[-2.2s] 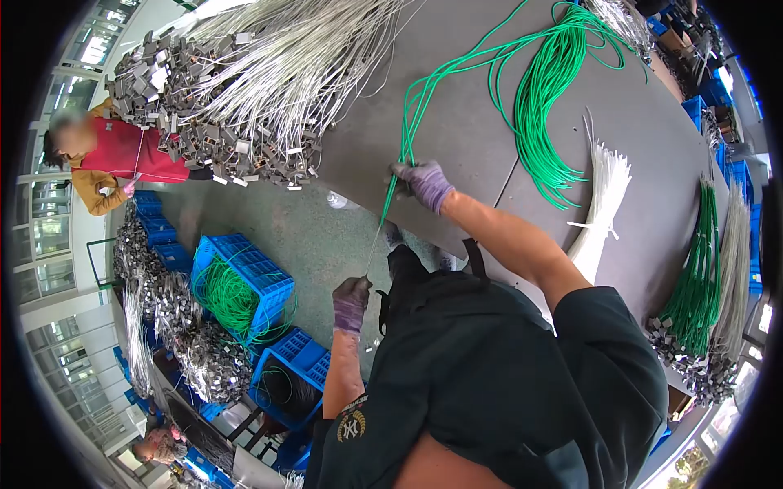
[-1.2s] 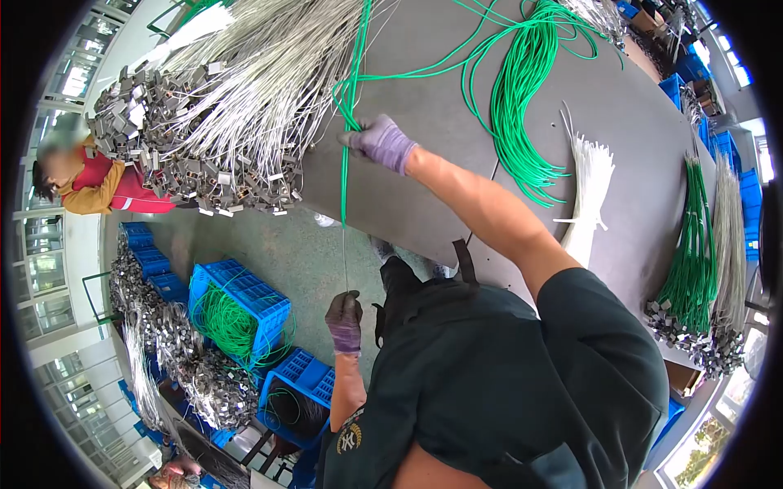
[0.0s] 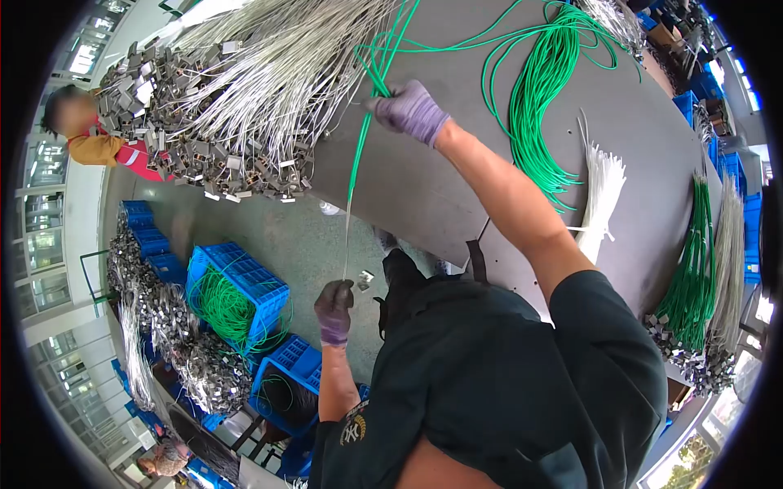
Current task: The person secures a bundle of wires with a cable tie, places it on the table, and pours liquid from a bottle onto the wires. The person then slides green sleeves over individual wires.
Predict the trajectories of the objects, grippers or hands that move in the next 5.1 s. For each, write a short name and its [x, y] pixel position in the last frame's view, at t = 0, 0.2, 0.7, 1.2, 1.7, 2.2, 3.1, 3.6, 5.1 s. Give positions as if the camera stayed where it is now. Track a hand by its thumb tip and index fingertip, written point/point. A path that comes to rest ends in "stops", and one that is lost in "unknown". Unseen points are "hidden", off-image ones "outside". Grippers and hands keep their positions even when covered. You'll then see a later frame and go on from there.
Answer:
pair of green sleeves: [377, 83] [397, 108] [367, 100] [395, 118] [426, 92] [425, 103] [421, 106] [449, 109] [459, 110]
pair of silver wires with metal end clips: [346, 248] [367, 250] [349, 232] [362, 238] [375, 209] [376, 218] [355, 229] [379, 217] [383, 213]
pair of green sleeves: [440, 49] [440, 48] [436, 45] [441, 47] [435, 44] [422, 55] [408, 78] [415, 90] [420, 76]
left hand: [346, 286]/[349, 284] [359, 280]/[363, 282] [348, 251]/[354, 255] [359, 246]/[365, 255] [365, 249]/[371, 261] [364, 255]/[366, 267] [357, 270]/[353, 253] [364, 267]/[365, 226] [370, 247]/[370, 247]
right hand: [367, 106]/[378, 116] [383, 138]/[389, 146] [359, 106]/[377, 119] [378, 162]/[383, 170] [404, 128]/[408, 133] [403, 156]/[405, 162] [389, 149]/[392, 157] [381, 186]/[388, 199] [423, 171]/[424, 177]

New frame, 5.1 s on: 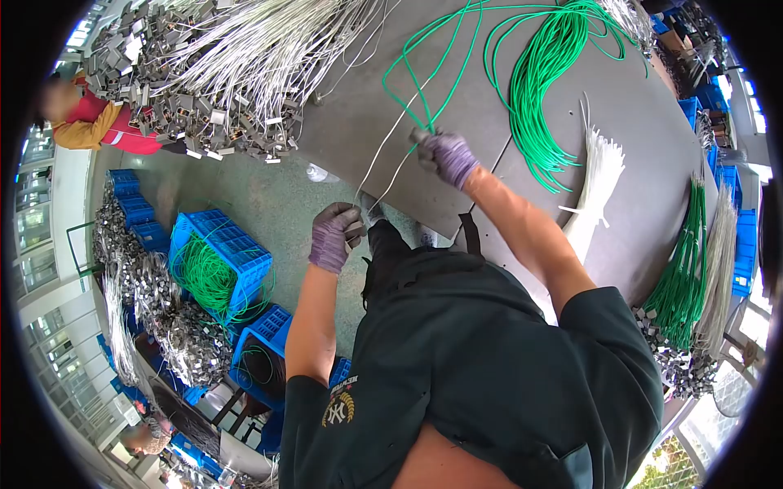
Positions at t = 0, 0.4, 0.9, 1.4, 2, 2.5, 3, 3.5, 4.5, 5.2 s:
pair of green sleeves: [460, 73] [449, 101] [458, 98] [457, 92] [469, 95] [487, 99] [477, 31] [470, 37] [442, 80] [451, 80]
pair of silver wires with metal end clips: [372, 175] [359, 184] [370, 171] [375, 159] [381, 151] [367, 111] [396, 145] [392, 155] [383, 176] [379, 179]
pair of green sleeves: [422, 37] [418, 58] [426, 49] [434, 45] [441, 42] [434, 35] [429, 22] [429, 27] [418, 37] [409, 41]
left hand: [355, 210]/[356, 211] [353, 180]/[354, 183] [364, 155]/[367, 155] [369, 143]/[372, 144] [382, 135]/[383, 137] [349, 126]/[353, 128] [359, 180]/[360, 189] [359, 194]/[357, 195] [378, 175]/[380, 177] [376, 167]/[383, 177]
right hand: [417, 133]/[417, 140] [387, 166]/[395, 178] [388, 165]/[399, 177] [392, 161]/[397, 175] [401, 155]/[403, 166] [422, 143]/[429, 153] [453, 64]/[447, 72] [438, 85]/[434, 96] [401, 133]/[400, 143] [404, 120]/[404, 131]

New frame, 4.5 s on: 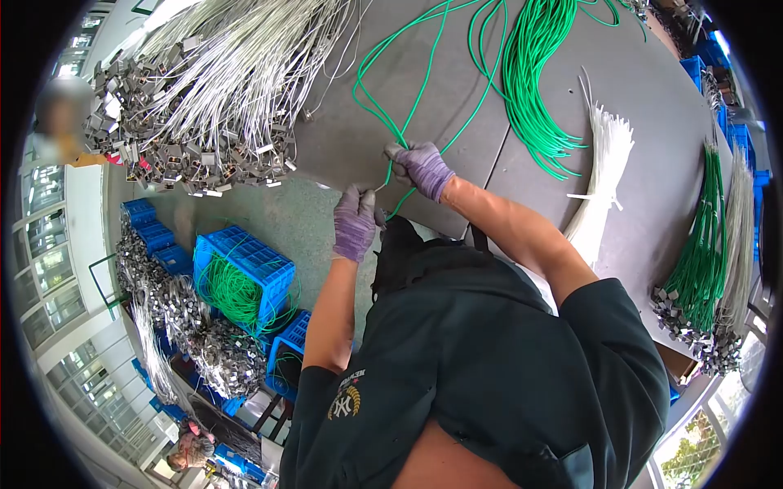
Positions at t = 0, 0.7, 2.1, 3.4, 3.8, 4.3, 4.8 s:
pair of green sleeves: [426, 79] [435, 80] [415, 84] [443, 55] [443, 44] stops
pair of silver wires with metal end clips: [378, 191] [373, 197] [379, 212] [386, 145] [383, 153] stops
pair of green sleeves: [389, 42] [382, 47] [398, 40] [663, 88] [650, 191] [616, 235] [613, 229]
left hand: [372, 192]/[375, 192] [367, 186]/[376, 194] [393, 209]/[372, 193] [398, 144]/[380, 139] [355, 129]/[330, 110] [337, 89]/[334, 82] [323, 61]/[317, 62]
right hand: [389, 146]/[390, 155] [391, 131]/[393, 141] [435, 130]/[438, 143] unknown

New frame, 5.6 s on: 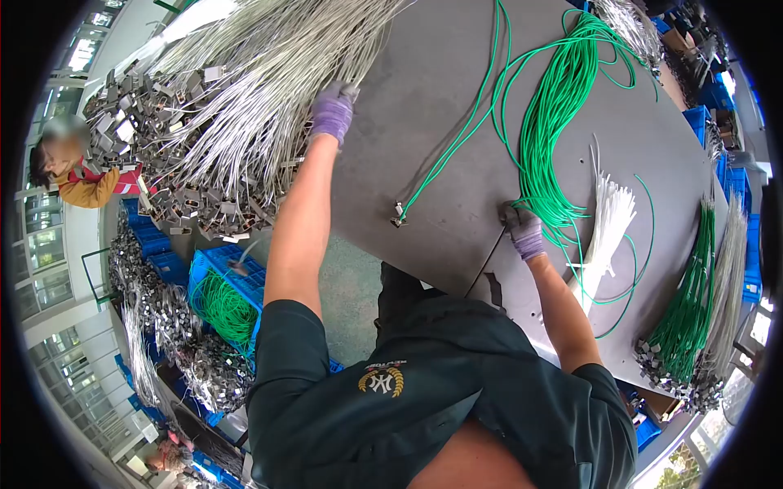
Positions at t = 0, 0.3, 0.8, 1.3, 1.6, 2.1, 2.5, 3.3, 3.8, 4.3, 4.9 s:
pair of green sleeves: [602, 301] [603, 299] [600, 306] [601, 314] [600, 316] [581, 270] [502, 208] [497, 219] [489, 220] [525, 175] [563, 188]
pair of silver wires with metal end clips: hidden [369, 97] [315, 165] [309, 177] [326, 183] [332, 218] [358, 248] [383, 256] [369, 206] [403, 199] [443, 232]
left hand: [353, 87]/[348, 91] [361, 128]/[357, 121] [309, 211]/[291, 203] [311, 209]/[303, 205] [325, 216]/[324, 214] [329, 277]/[331, 276] [361, 365]/[362, 360] [356, 373]/[356, 373] [373, 312]/[378, 313] [385, 315]/[388, 317] [385, 320]/[385, 322]
right hand: [510, 207]/[505, 213] [510, 207]/[505, 215] [509, 208]/[505, 210] [508, 209]/[504, 211] [509, 208]/[505, 211] [473, 193]/[465, 191] [370, 172]/[362, 174] [385, 181]/[381, 183] [382, 218]/[374, 217] [444, 200]/[445, 191] [529, 116]/[523, 119]

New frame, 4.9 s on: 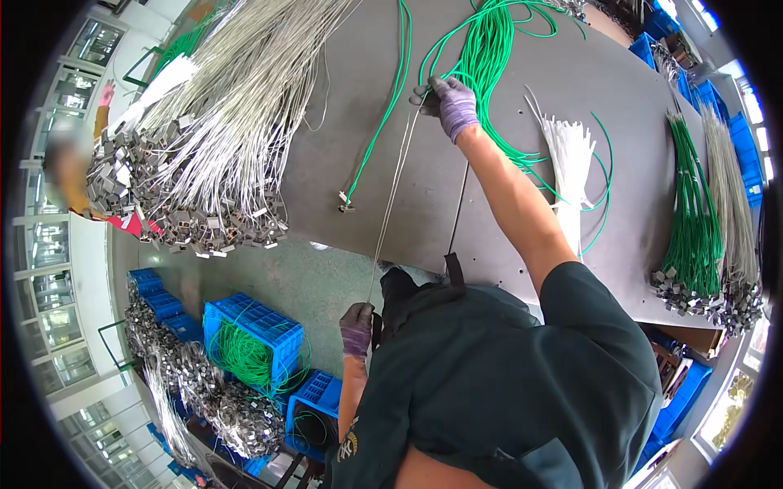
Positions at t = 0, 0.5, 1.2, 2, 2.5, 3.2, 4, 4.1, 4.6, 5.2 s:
pair of green sleeves: [489, 128] [495, 135] [481, 163] [481, 164] [483, 124] [463, 116] [426, 101] [421, 99] [322, 62] [336, 81]
pair of silver wires with metal end clips: [391, 202] [386, 205] [400, 210] [397, 210] [398, 215] [385, 249] [364, 282] [356, 285] [341, 283] [347, 290]
left hand: [368, 306]/[370, 309] [368, 308]/[370, 311] [375, 316]/[378, 317] [374, 313]/[377, 315] [374, 316]/[378, 318] [373, 324]/[374, 326] [361, 314]/[364, 318] [354, 310]/[358, 313] [345, 300]/[351, 299] [348, 304]/[353, 304]
right hand: [432, 78]/[430, 83] [442, 79]/[438, 83] [425, 96]/[422, 100] [426, 94]/[423, 99] [421, 108]/[421, 113] [400, 161]/[408, 171] [378, 177]/[388, 186] [367, 196]/[377, 205] [319, 202]/[334, 208] [331, 203]/[344, 210]

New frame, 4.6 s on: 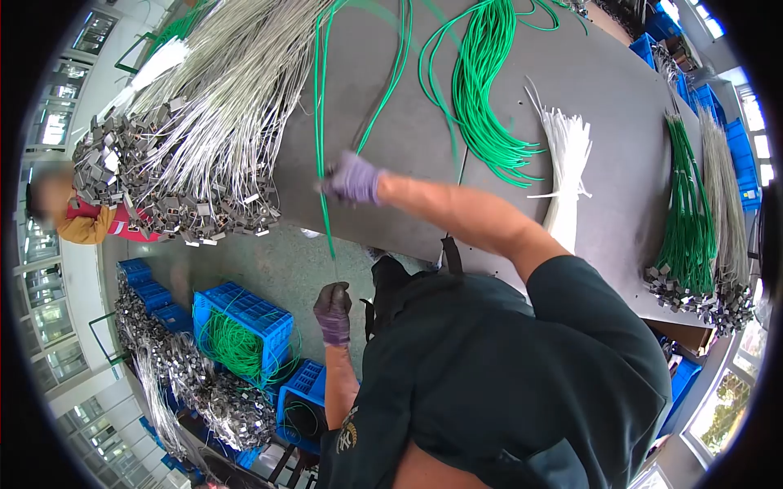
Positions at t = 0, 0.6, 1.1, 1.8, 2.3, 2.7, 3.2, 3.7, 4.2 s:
pair of green sleeves: [323, 43] [335, 63] [339, 84] [355, 88] [354, 116] [364, 102] [357, 118] [353, 125] [351, 138]
pair of silver wires with metal end clips: [335, 271] [342, 279] [341, 241] [342, 232] [338, 256] [332, 246] [332, 244] [334, 244] [321, 238]
left hand: [340, 289]/[345, 288] [343, 293]/[347, 294] [338, 289]/[342, 289] [338, 281]/[344, 282] [337, 277]/[341, 279] [339, 279]/[344, 279] [337, 269]/[343, 269] [339, 263]/[347, 267] [326, 257]/[338, 257]
right hand: [315, 187]/[331, 193] [327, 188]/[340, 196] [332, 121]/[347, 128] [345, 111]/[361, 120] [338, 177]/[348, 183] [340, 147]/[357, 153] [336, 183]/[342, 186] [338, 201]/[342, 203] [335, 209]/[343, 211]

